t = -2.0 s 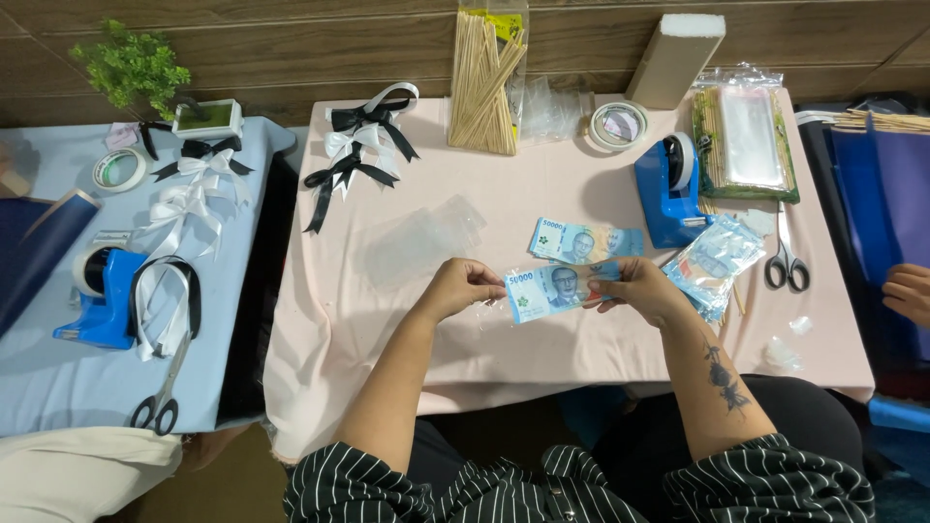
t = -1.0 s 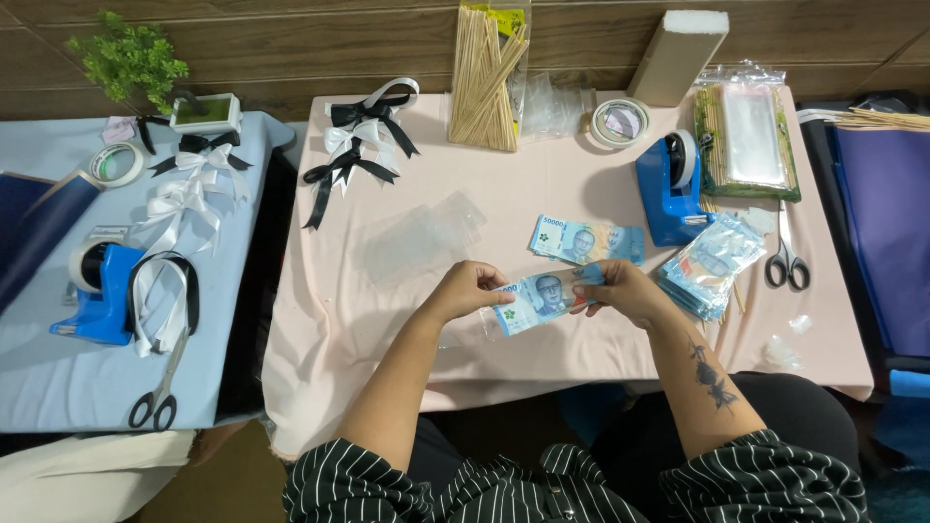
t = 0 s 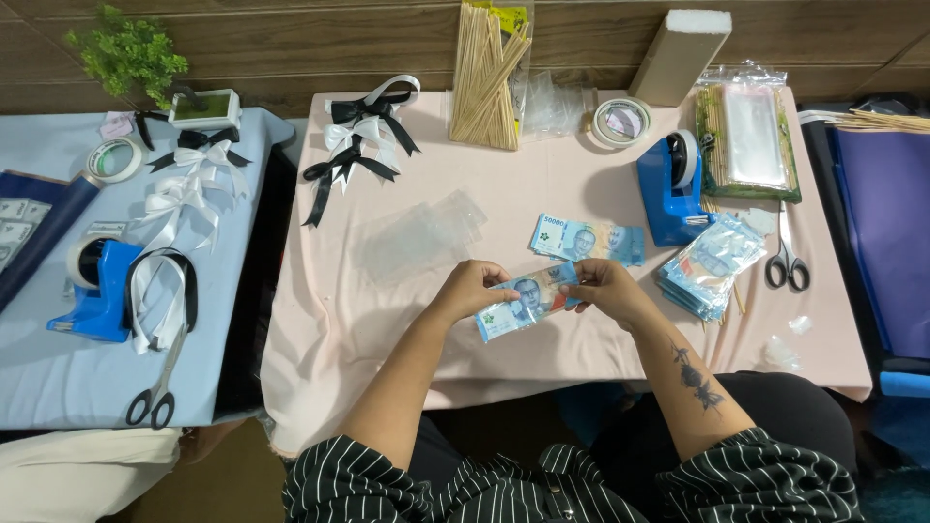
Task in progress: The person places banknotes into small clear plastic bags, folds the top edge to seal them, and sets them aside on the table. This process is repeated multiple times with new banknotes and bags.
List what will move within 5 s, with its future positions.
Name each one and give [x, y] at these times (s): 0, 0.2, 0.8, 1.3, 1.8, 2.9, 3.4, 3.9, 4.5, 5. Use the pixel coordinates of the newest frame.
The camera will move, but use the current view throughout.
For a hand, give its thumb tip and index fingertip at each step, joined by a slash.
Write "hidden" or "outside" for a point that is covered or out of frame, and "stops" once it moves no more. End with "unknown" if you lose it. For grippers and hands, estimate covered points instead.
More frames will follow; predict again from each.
blue 50000 banknote: [527, 302] [526, 302] [515, 305] [513, 306] [538, 236] [502, 262] [511, 262] [552, 255] [541, 264] [535, 283]
small clear plastic bag: [522, 305] [520, 305] [514, 307] [513, 307] [535, 236] [499, 262] [509, 262] [552, 255] [544, 264] [535, 283]
left hand: [516, 301]/[514, 291] [515, 301]/[514, 291] [518, 300]/[517, 291] [516, 302]/[513, 291] [466, 230]/[444, 220] [531, 273]/[510, 258] [544, 277]/[526, 260] [522, 273]/[510, 258] [508, 260]/[499, 252] [494, 276]/[493, 271]
right hand: [561, 292]/[562, 285] [562, 292]/[562, 285] [550, 296]/[551, 288] [554, 295]/[553, 284] [581, 258]/[583, 250] [549, 280]/[554, 269] [556, 279]/[563, 278] [599, 268]/[609, 263] [601, 260]/[600, 260] [586, 300]/[581, 288]

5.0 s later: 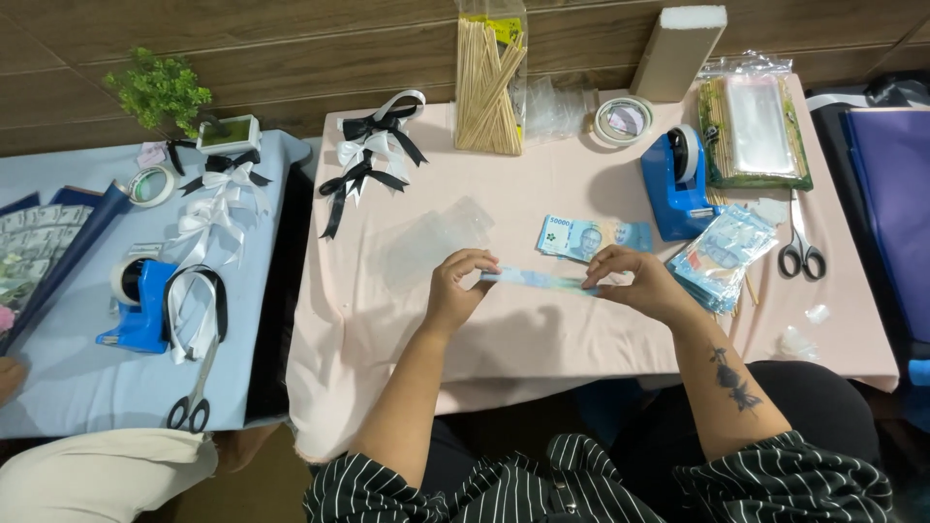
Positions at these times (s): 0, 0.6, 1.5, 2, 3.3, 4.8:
blue 50000 banknote: [539, 282] [546, 310] stops
small clear plastic bag: [539, 282] [546, 310] stops
left hand: [500, 277]/[498, 272] [488, 314]/[503, 309] [510, 328]/[507, 318] [556, 309]/[565, 296] [576, 320]/[576, 287] [566, 317]/[575, 289]
right hand: [590, 296]/[584, 284] [592, 308]/[582, 308] [510, 342]/[532, 302] [553, 330]/[574, 293] [567, 326]/[589, 290] [556, 360]/[574, 308]

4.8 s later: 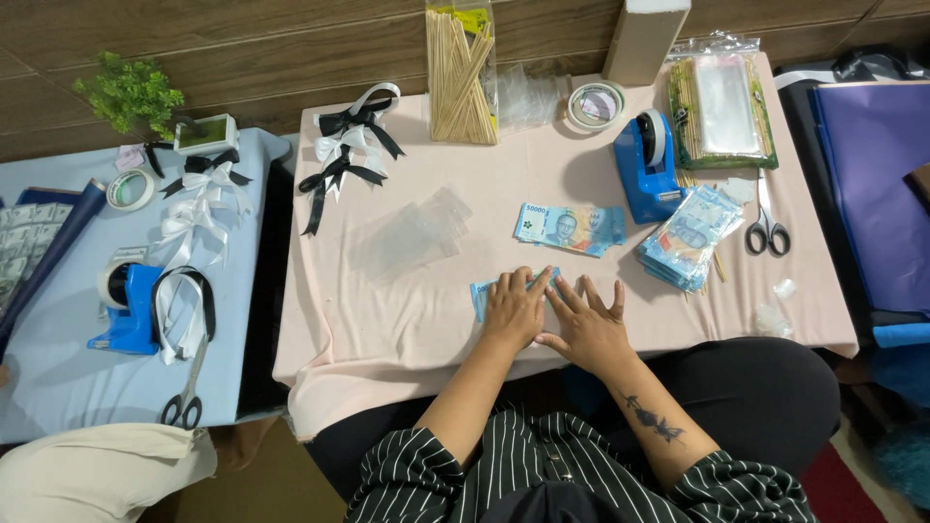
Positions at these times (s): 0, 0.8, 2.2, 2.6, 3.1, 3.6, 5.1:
blue 50000 banknote: [519, 295] [521, 293] [711, 228] [695, 229] stops
small clear plastic bag: [519, 295] [521, 293] [711, 228] [695, 229] stops
small clear plastic bag: hidden hidden hidden hidden [410, 239] [410, 237] [532, 284]
left hand: [541, 299]/[549, 271] [542, 303]/[546, 268] [463, 300]/[442, 273] [466, 300]/[445, 274] [426, 267]/[426, 254] [427, 251]/[429, 246] [546, 284]/[530, 258]
right hand: [531, 340]/[549, 290] [549, 340]/[556, 311] [700, 249]/[718, 236] [685, 262]/[689, 248] [687, 254]/[687, 250] [628, 237]/[627, 229] [543, 288]/[545, 276]

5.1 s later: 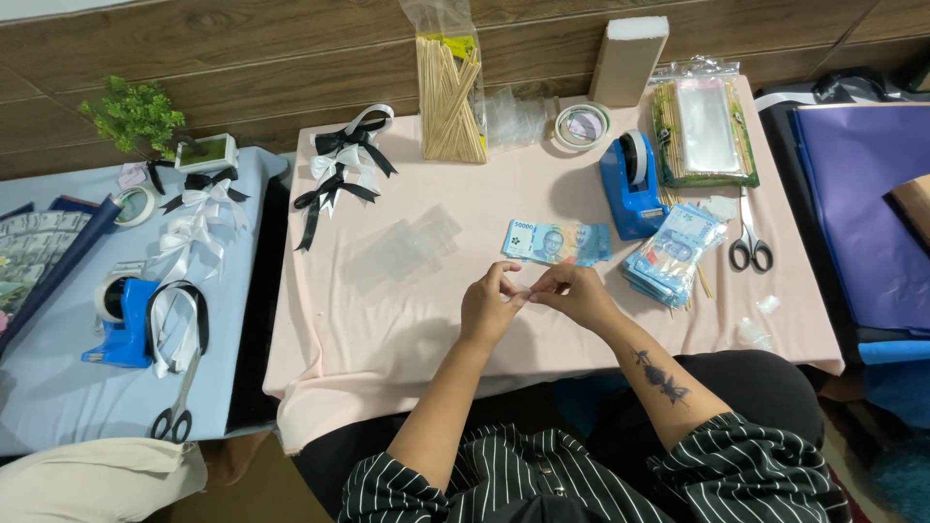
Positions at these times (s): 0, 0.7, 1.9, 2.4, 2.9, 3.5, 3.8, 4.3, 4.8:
blue 50000 banknote: [557, 241] [557, 241] [557, 241] [557, 243] [551, 259] [554, 288] [568, 270] [565, 261] [559, 285]
left hand: [534, 298]/[518, 273] [490, 287]/[484, 283] [490, 290]/[496, 262] [507, 289]/[506, 285] [501, 283]/[499, 279] [505, 284]/[501, 280] [501, 282]/[498, 276] [498, 279]/[495, 275] [503, 292]/[500, 286]
right hand: [531, 302]/[533, 290] [555, 279]/[558, 276] [537, 294]/[538, 288] [565, 268]/[566, 262] [565, 270]/[562, 267] [567, 298]/[589, 270] [585, 271]/[579, 252] [584, 266]/[582, 252] [579, 283]/[576, 268]

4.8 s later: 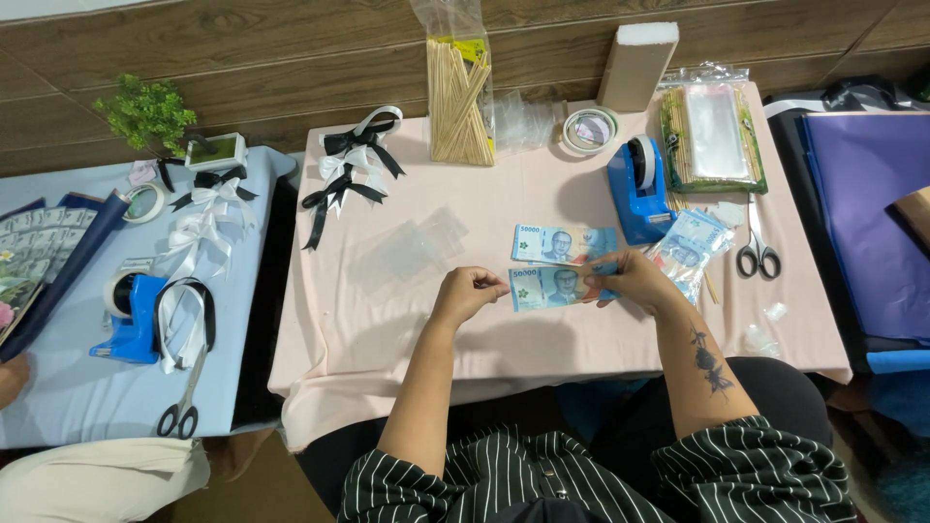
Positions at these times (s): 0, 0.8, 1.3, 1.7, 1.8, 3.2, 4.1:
blue 50000 banknote: [564, 286] [550, 302] [540, 308] [540, 307] [540, 307] [534, 276] [523, 276]
small clear plastic bag: [523, 298] [528, 309] [527, 312] [528, 312] [529, 312] [519, 275] [516, 276]
left hand: [508, 293]/[505, 286] [520, 307]/[518, 299] [530, 308]/[529, 300] [530, 308]/[526, 303] [530, 307]/[526, 303] [534, 276]/[514, 273] [544, 284]/[530, 281]
right hand: [584, 285]/[581, 270] [569, 301]/[561, 286] [559, 306]/[550, 291] [559, 302]/[554, 289] [559, 302]/[552, 289] [547, 285]/[551, 274] [543, 285]/[551, 278]

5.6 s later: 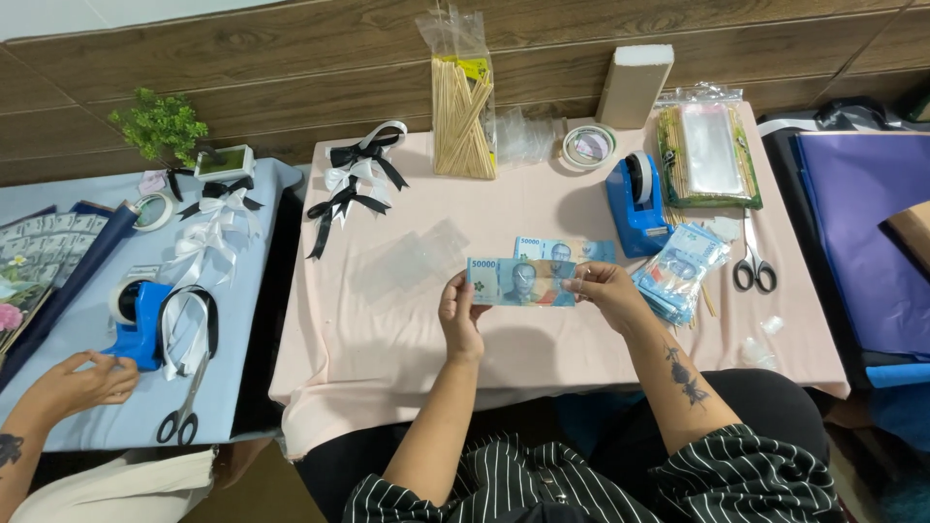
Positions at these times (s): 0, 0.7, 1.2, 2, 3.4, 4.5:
blue 50000 banknote: [522, 282] [516, 285] [517, 307] [510, 314] stops
small clear plastic bag: [523, 282] [521, 285] [520, 307] [515, 312] stops
left hand: [471, 279]/[471, 274] [476, 290]/[471, 287] [471, 313]/[479, 319] [479, 331]/[475, 305] [540, 319]/[537, 297] [533, 316]/[540, 289]
right hand: [565, 286]/[574, 286] [604, 252]/[571, 270] [570, 302]/[564, 303] [582, 288]/[573, 280] [534, 315]/[568, 278] [522, 337]/[543, 288]

